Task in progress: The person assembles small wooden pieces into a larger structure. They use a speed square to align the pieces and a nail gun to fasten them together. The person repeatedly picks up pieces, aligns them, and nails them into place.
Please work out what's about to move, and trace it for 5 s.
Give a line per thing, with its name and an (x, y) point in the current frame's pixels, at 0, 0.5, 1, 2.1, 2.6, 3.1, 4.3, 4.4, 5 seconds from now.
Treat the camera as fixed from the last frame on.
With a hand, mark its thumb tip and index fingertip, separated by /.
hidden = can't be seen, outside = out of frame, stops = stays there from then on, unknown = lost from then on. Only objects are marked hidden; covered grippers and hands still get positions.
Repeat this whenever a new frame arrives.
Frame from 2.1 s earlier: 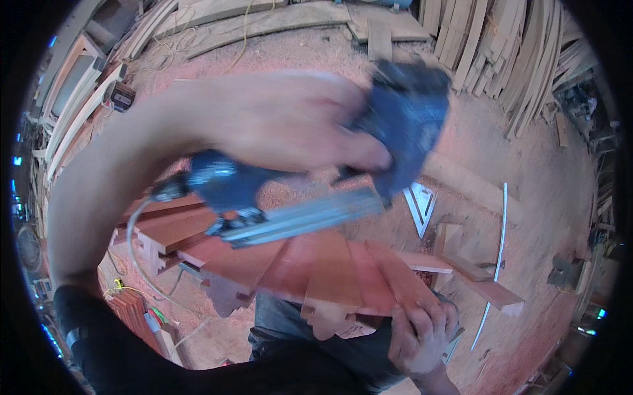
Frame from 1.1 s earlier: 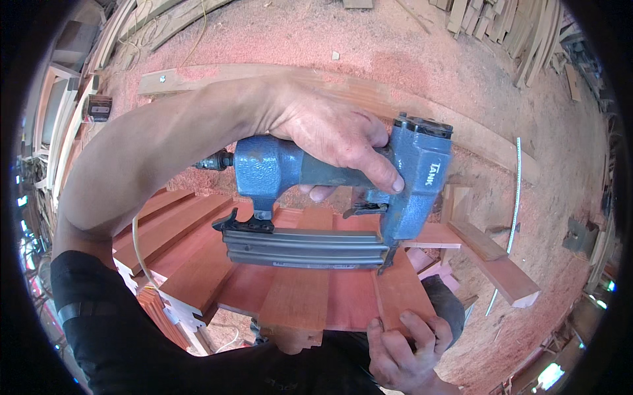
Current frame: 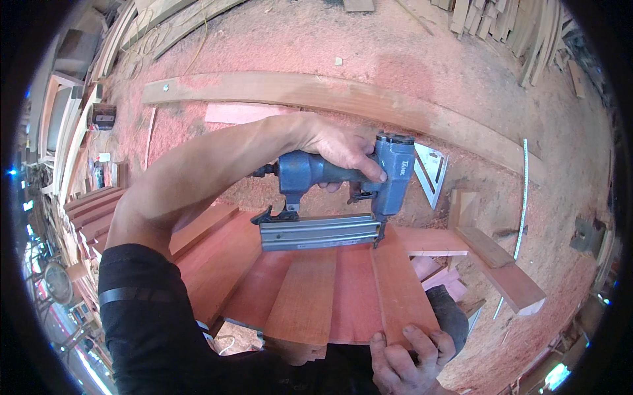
blue pneumatic nail gun: (336, 178) (366, 147) (87, 315) (248, 325) stops
wooden railing assembly with slats: (267, 281) (260, 280) (237, 306) (230, 268) (268, 289) (281, 296) (295, 306) (294, 308) (233, 311)
wide reddish wooden plank: hidden hidden hidden hidden (434, 329) (418, 272) (437, 277) (435, 278) (435, 282)
narrow reddish wooden plank: hidden hidden hidden hidden (449, 297) (449, 297) (441, 307) (441, 308) (443, 314)
left hand: (389, 182)/(359, 189) (335, 168)/(338, 131) (73, 323)/(71, 313) (233, 314)/(225, 299) (344, 262)/(352, 234) (345, 263)/(336, 249) (327, 286)/(327, 274) (329, 286)/(329, 273) (355, 285)/(352, 272)
right hand: (379, 348)/(373, 342) (385, 339)/(385, 330) (389, 326)/(400, 306) (400, 273)/(411, 255) (421, 324)/(425, 317) (393, 275)/(417, 282) (424, 261)/(443, 281) (421, 264)/(443, 281) (411, 285)/(440, 284)

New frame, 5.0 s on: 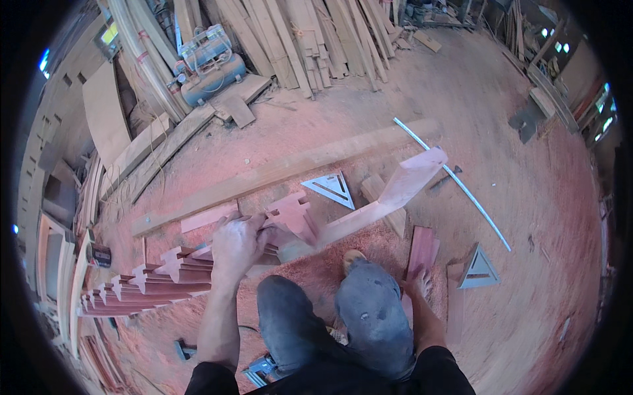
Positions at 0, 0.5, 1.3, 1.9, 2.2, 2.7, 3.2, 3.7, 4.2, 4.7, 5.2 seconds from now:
wooden railing assembly with slats: (203, 272) (207, 264) (213, 244) (247, 261) (244, 265) (243, 267) (247, 265) (245, 267) (245, 269) (244, 268) (244, 259)
wide reddish wooden plank: (419, 267) (425, 263) (441, 236) (441, 225) (450, 226) (469, 218) (440, 232) (460, 213) (464, 231) (467, 188) (334, 172)
narrow reddish wooden plank: (412, 262) (413, 251) (427, 240) (438, 231) stops
left hand: (268, 232)/(261, 224) (265, 237)/(258, 224) (260, 246)/(253, 226) (241, 232)/(237, 224) (251, 230)/(240, 230) (252, 227)/(242, 226) (241, 227)/(235, 227) (250, 228)/(239, 228) (257, 228)/(245, 227) (265, 224)/(251, 223) (264, 224)/(255, 217)
right hand: (400, 283)/(426, 265) (414, 273)/(434, 258) (423, 234)/(441, 219) (430, 233)/(454, 226) (459, 228)/(451, 219) (473, 215)/(468, 211) (438, 236)/(458, 234) (459, 221)/(454, 223) (468, 214)/(464, 209) (476, 195)/(459, 176) (340, 165)/(334, 168)

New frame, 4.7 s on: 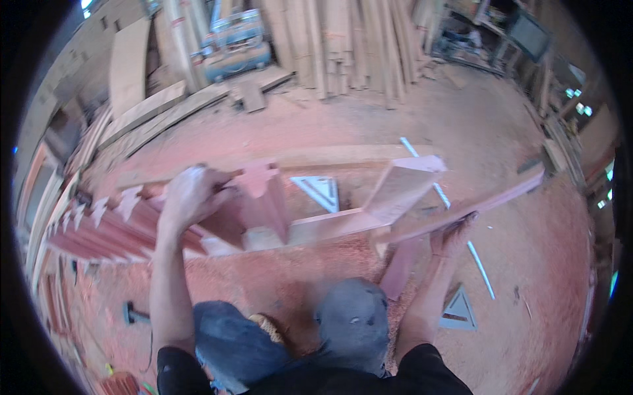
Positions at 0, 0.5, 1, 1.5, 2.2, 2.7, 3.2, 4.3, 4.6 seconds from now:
wooden railing assembly with slats: (198, 232) (199, 224) (200, 229) (179, 234) (134, 238) (127, 235) (160, 232) (216, 212) (221, 198)
wide reddish wooden plank: (463, 210) (324, 164) (307, 155) (343, 135) (286, 123) (261, 141) (352, 145) (306, 200) (321, 188)
left hand: (233, 192)/(219, 187) (232, 193)/(227, 184) (234, 194)/(227, 185) (240, 188)/(240, 166) (228, 170)/(236, 150) (229, 164)/(228, 174) (250, 204)/(239, 169) (236, 211)/(223, 174) (235, 214)/(225, 177)
right hand: (472, 218)/(456, 196) (330, 157)/(324, 162) (329, 144)/(313, 145) (372, 115)/(358, 109) (312, 118)/(307, 109) (282, 123)/(293, 100) (349, 146)/(354, 144) (301, 212)/(300, 200) (310, 204)/(310, 188)

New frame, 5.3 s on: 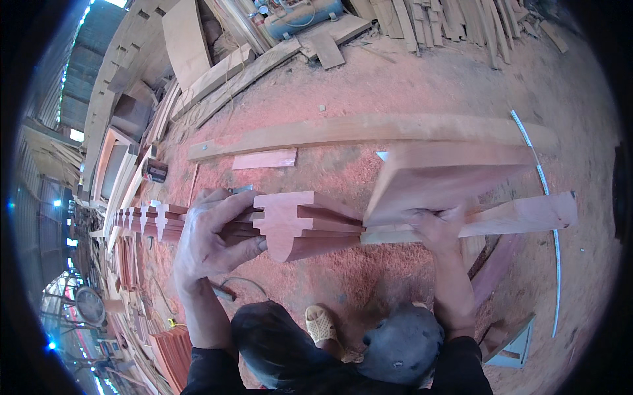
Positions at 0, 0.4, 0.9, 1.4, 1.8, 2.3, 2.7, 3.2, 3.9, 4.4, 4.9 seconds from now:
wooden railing assembly with slats: (237, 229) (236, 231) (237, 234) (232, 249) (188, 267) stops
wide reddish wooden plank: (430, 188) (359, 196) (384, 178) (385, 171) (393, 212) (391, 226) (384, 230) (383, 217) (400, 211) (459, 200) (410, 194)
left hand: (271, 251)/(255, 196) (271, 251)/(258, 199) (276, 249)/(262, 195) (263, 244)/(258, 183) (446, 200)/(411, 114) (412, 225)/(420, 149) (462, 255)/(425, 182) (422, 234)/(410, 155) (463, 215)/(438, 146) (485, 214)/(455, 130) (379, 200)/(374, 184)
right hand: (399, 216)/(412, 188) (357, 226)/(363, 199) (381, 228)/(389, 197) (377, 226)/(397, 205) (381, 231)/(397, 208) (384, 232)/(394, 203) (378, 232)/(385, 206) (380, 233)/(386, 208) (378, 229)/(377, 208) (390, 218)/(388, 194) (402, 216)/(399, 198)

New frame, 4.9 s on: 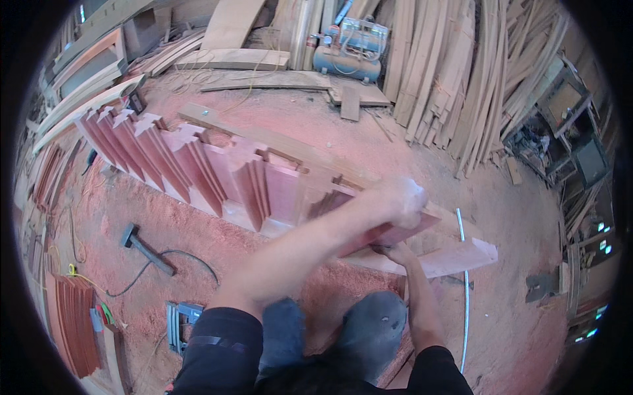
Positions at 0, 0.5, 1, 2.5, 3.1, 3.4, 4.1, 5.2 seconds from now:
wooden railing assembly with slats: (252, 188) (275, 205) (198, 206) (236, 219) (252, 213) (242, 216) stops
wide reddish wooden plank: (401, 227) (403, 236) (324, 253) (377, 249) (393, 246) (386, 250) (372, 247) (374, 250)
left hand: (413, 216)/(406, 209) (410, 223)/(402, 217) (405, 229)/(411, 209) (393, 238)/(398, 223) (395, 237)/(397, 225) (395, 236)/(398, 223) (398, 232)/(397, 222) (393, 237)/(397, 225)
right hand: (373, 246)/(373, 234) (363, 245)/(360, 241) (334, 252)/(334, 255) (344, 251)/(336, 252) (365, 246)/(354, 243) (349, 248)/(341, 249) (334, 254)/(327, 255) (339, 251)/(333, 252)

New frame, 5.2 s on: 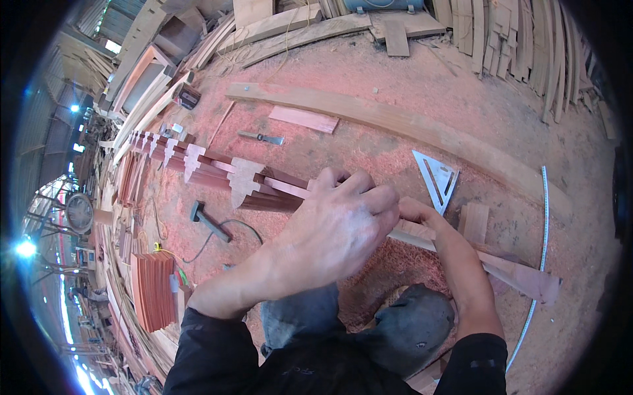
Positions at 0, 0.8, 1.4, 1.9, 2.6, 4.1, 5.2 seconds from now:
blue pneumatic nail gun: hidden hidden (201, 284) (201, 284) (201, 284) (238, 56) (384, 157)
wooden railing assembly with slats: (259, 190) (264, 190) (284, 181) (280, 179) (284, 168) (285, 214) (286, 221)
wide reddish wooden plank: (408, 228) (422, 226) (444, 217) (427, 213) (437, 199) (429, 255) (394, 286)
left hand: (373, 236)/(384, 217) (385, 235)/(384, 221) (396, 225)/(397, 209) (382, 219)/(390, 206) (221, 249)/(214, 240) (229, 30)/(236, 10) (415, 172)/(401, 175)
right hand: (389, 217)/(383, 218) (417, 229)/(410, 213) (412, 229)/(410, 205) (408, 235)/(411, 214) (420, 239)/(423, 226) (413, 246)/(416, 235) (406, 252)/(410, 239)

